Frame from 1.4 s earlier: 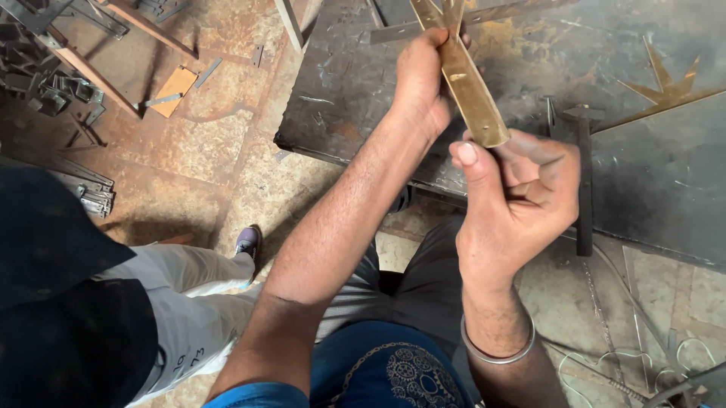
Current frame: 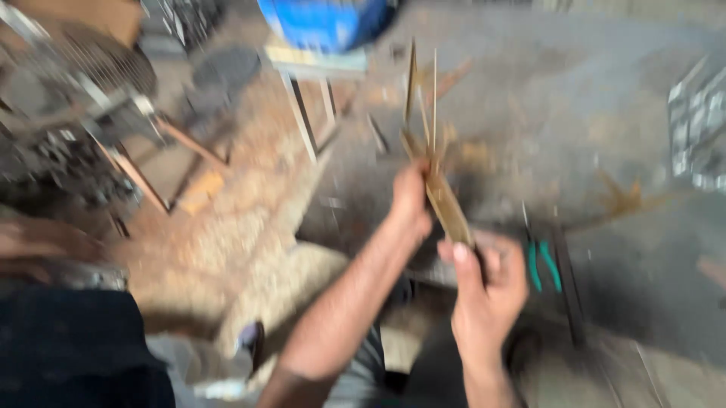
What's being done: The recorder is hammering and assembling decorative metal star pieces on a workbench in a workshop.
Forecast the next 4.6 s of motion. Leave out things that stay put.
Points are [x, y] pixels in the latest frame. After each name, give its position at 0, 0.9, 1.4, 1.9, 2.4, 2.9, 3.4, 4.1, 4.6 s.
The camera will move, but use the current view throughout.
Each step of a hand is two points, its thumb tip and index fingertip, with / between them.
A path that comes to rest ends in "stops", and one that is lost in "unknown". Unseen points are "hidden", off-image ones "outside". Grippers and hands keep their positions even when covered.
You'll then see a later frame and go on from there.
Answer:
brass strip with star points: [433, 181] [408, 201] [398, 222] [387, 247] [394, 241] [401, 246] [380, 289] [394, 276] [410, 259]
grey steel block: [471, 240] [471, 240] [471, 240] [471, 240] [471, 240] [471, 240] [493, 238] [487, 238] [488, 229]
left hand: [426, 160]/[439, 163] [397, 202]/[401, 199] [383, 231]/[374, 195] [369, 254]/[346, 232] [380, 250]/[352, 238] [387, 255]/[358, 248] [367, 295]/[348, 287] [382, 286]/[358, 278] [400, 269]/[376, 263]
right hand: [460, 248]/[475, 240] [503, 264]/[497, 249] [512, 268]/[502, 256] [513, 274]/[483, 274] [498, 271]/[495, 273] [512, 259]/[508, 265] [479, 260]/[486, 233] [478, 267]/[482, 237] [517, 262]/[528, 243]

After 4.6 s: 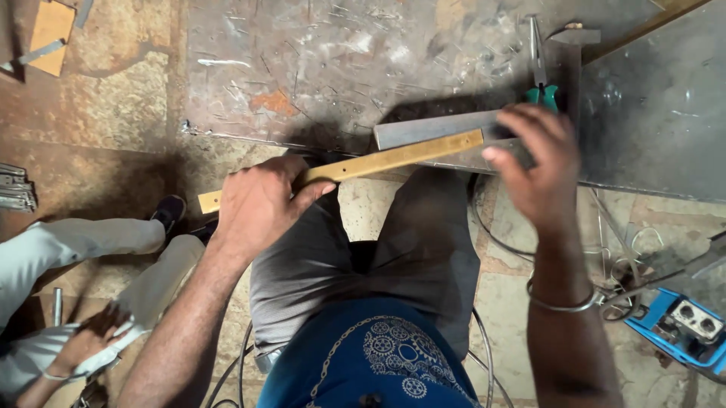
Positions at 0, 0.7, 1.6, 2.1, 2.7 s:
brass strip with star points: [343, 171] [349, 165] [349, 156] [358, 174] [356, 178]
grey steel block: [442, 129] [437, 143] [429, 162] [442, 151] [469, 150]
left hand: [330, 191]/[298, 187] [337, 184]/[304, 177] [404, 174]/[380, 119] [411, 179]/[371, 149] [426, 165]/[401, 124]
right hand: [488, 145]/[505, 111] [477, 156]/[486, 135] [478, 155]/[486, 132] [476, 148]/[479, 121] [475, 146]/[477, 121]

